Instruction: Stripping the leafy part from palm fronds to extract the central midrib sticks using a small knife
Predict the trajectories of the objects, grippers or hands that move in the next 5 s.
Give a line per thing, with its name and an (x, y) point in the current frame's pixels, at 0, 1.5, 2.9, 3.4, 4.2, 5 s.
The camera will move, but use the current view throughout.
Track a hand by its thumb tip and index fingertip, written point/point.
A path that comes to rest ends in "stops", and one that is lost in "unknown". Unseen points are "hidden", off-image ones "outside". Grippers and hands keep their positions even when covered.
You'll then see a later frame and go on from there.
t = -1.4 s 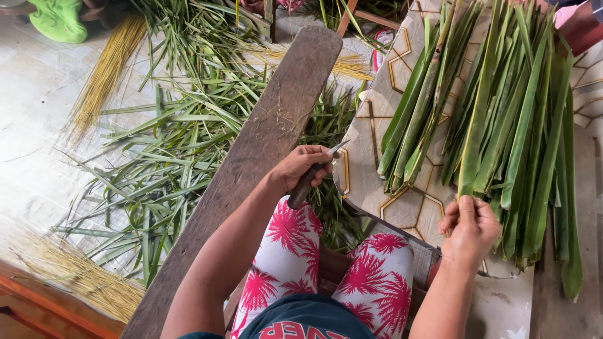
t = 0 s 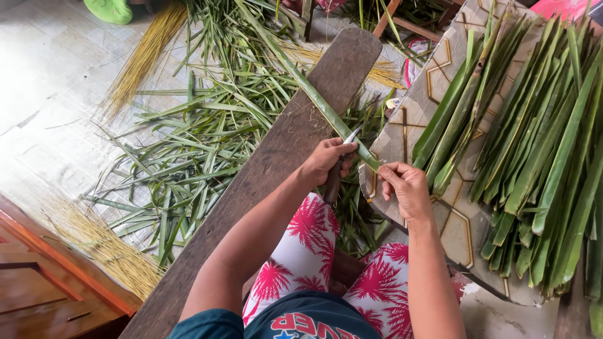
small knife with dark handle: (339, 162) (353, 179) (341, 175) (327, 159) (341, 164) (342, 167)
palm leaflet with thin midrib: (309, 89) (316, 75) (314, 78) (307, 78) (262, 84) (264, 79)
left hand: (356, 143)/(351, 147) (358, 157)/(364, 149) (347, 145)/(349, 141) (329, 129)/(331, 130) (351, 144)/(348, 144) (357, 152)/(352, 151)
right hand: (381, 166)/(379, 170) (381, 144)/(378, 146) (365, 154)/(365, 155) (357, 161)/(358, 162) (361, 147)/(363, 148) (372, 139)/(369, 147)

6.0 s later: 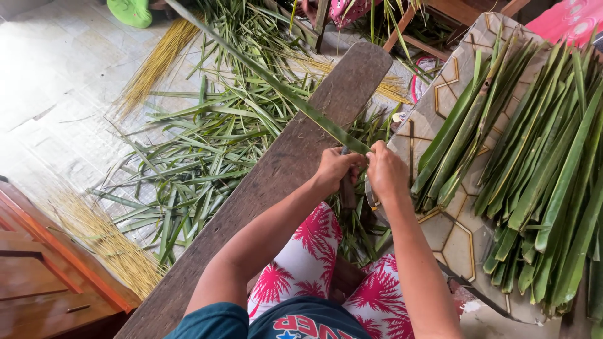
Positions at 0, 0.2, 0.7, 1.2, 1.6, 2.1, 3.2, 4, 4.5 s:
small knife with dark handle: (346, 173) (348, 174) (348, 174) (351, 172) (348, 175) (350, 174) (348, 175) (343, 176) (331, 161)
palm leaflet with thin midrib: (278, 87) (286, 93) (280, 88) (291, 86) (305, 85) (329, 82) (307, 84) (314, 84) (319, 89)
left hand: (362, 158)/(356, 158) (363, 159)/(358, 158) (362, 159)/(357, 157) (363, 157)/(361, 156) (368, 164)/(364, 161) (361, 157)/(363, 152) (360, 155)/(362, 153) (358, 153)/(359, 151) (342, 139)/(343, 137)
right hand: (369, 154)/(372, 155) (369, 152)/(375, 149) (379, 163)/(380, 165) (386, 153)/(389, 154) (380, 170)/(379, 158) (373, 166)/(378, 167) (378, 165)/(380, 165) (370, 165)/(375, 167) (372, 183)/(377, 186)

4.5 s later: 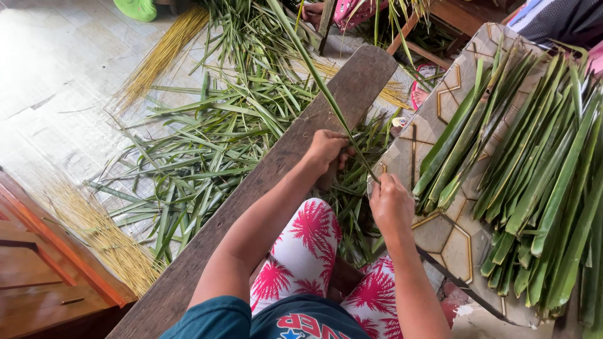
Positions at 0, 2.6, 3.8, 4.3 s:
small knife with dark handle: (334, 162) (225, 70) (345, 143) (339, 150)
palm leaflet with thin midrib: (325, 90) (384, 164) (365, 104) (347, 124)
left hand: (346, 140)/(346, 139) (226, 40)/(230, 42) (362, 126)/(355, 122) (353, 134)/(351, 137)
right hand: (375, 185)/(379, 188) (484, 291)/(486, 275) (400, 179)/(383, 179) (386, 215)/(369, 215)

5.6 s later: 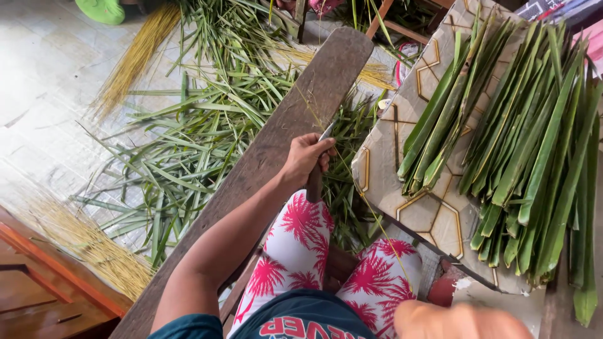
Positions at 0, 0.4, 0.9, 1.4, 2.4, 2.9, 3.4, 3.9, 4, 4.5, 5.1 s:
small knife with dark handle: (318, 160) (324, 172) (327, 175) (330, 183) (320, 180) (317, 179) (311, 169) (304, 154) (296, 147) (275, 131) (265, 126)
palm leaflet with thin midrib: (347, 169) (326, 129) (328, 127) (335, 121) (322, 108) (318, 114) (316, 114) (316, 117) (311, 120) (301, 120) (294, 121)
left hand: (330, 142)/(327, 147) (341, 154)/(337, 158) (340, 151)/(340, 153) (345, 161)/(348, 162) (336, 163)/(339, 159) (334, 161)/(338, 157) (327, 151)/(330, 147) (316, 135)/(319, 130) (308, 128)/(310, 122) (286, 112)/(288, 106) (272, 103)/(273, 99)
right hand: (401, 266)/(401, 276) (357, 191)/(367, 182) (364, 210)/(364, 205) (361, 204)/(358, 199) (348, 172)/(345, 172) (347, 173)/(346, 170) (347, 174)/(346, 172) (346, 175)/(345, 173) stops

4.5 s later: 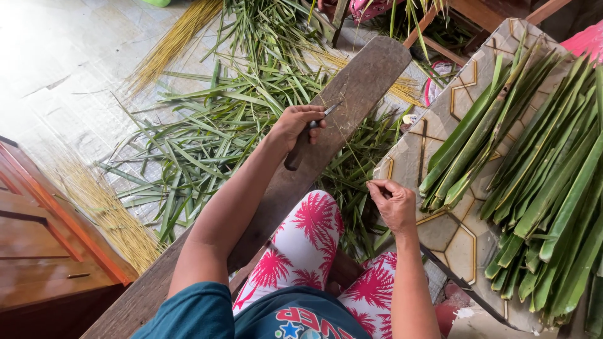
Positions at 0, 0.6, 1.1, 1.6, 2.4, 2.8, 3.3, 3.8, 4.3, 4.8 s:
small knife with dark handle: (307, 132) (298, 125) (269, 111) (250, 103) (284, 122) (343, 178) (346, 186) (344, 179) (338, 166) (321, 141)
palm leaflet with thin midrib: (335, 124) (328, 124) (320, 126) (315, 131) (362, 117) (372, 113) (369, 117) (365, 118) (359, 123) (347, 126)
left hand: (321, 114)/(324, 109) (309, 104)/(310, 100) (278, 87)/(279, 82) (256, 78)/(256, 72) (297, 95)/(298, 84) (364, 164)/(370, 157) (368, 172)/(376, 166) (363, 165)/(369, 159) (355, 149)/(360, 141) (334, 124)/(337, 117)
right hand: (370, 187)/(370, 185) (369, 188)/(369, 186) (371, 190)/(370, 188) (371, 191)/(370, 190) (380, 186)/(375, 186) (383, 181)/(379, 182) (380, 181)/(377, 183) (378, 182)/(376, 185) stops

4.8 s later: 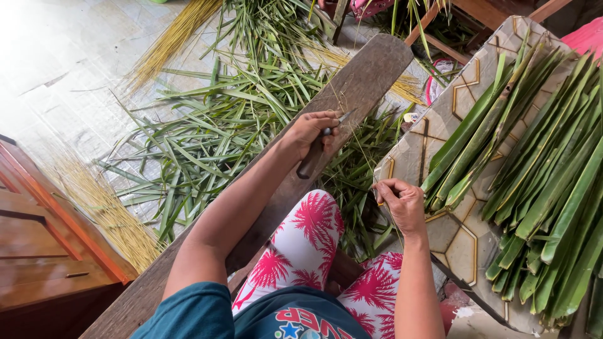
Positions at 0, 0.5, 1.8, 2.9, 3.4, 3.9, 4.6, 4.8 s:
small knife with dark handle: (322, 139) (307, 129) (260, 101) (346, 177) (313, 138) (294, 127) (271, 114) (262, 108)
palm leaflet with thin midrib: (349, 124) (342, 125) (322, 127) (363, 121) (347, 129) (338, 127) (326, 127) (323, 129)
left hand: (335, 122)/(338, 115) (320, 107)/(322, 99) (262, 74)/(262, 66) (366, 162)/(370, 157) (330, 117)/(329, 113) (310, 104)/(312, 99) (284, 90)/(284, 85) (273, 83)/(273, 79)

